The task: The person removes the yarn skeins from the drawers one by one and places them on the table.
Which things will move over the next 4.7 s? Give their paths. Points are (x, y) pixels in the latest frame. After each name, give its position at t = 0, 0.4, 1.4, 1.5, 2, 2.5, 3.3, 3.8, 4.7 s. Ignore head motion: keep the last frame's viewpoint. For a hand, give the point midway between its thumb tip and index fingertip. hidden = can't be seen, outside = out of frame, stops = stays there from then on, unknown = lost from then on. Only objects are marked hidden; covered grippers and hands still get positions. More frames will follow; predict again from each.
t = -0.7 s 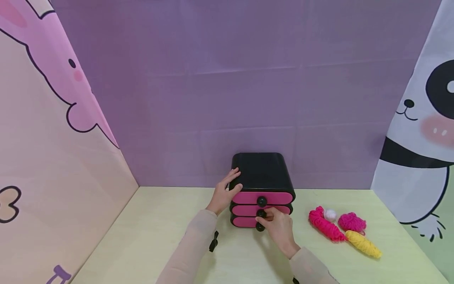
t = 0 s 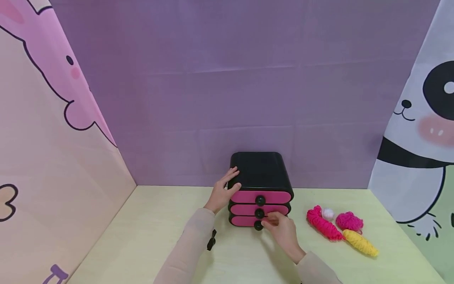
pink bottom drawer with black knob: (257, 222) (257, 222) (257, 221) (257, 222) (258, 227) (259, 231) (259, 235) stops
right hand: (257, 217) (256, 225) (250, 224) (250, 224) (251, 232) (251, 242) (251, 250) stops

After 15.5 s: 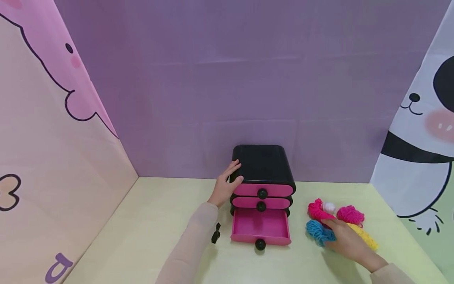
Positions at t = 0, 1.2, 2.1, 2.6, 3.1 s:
right hand: (311, 231) (252, 242) (252, 228) (251, 224) unknown

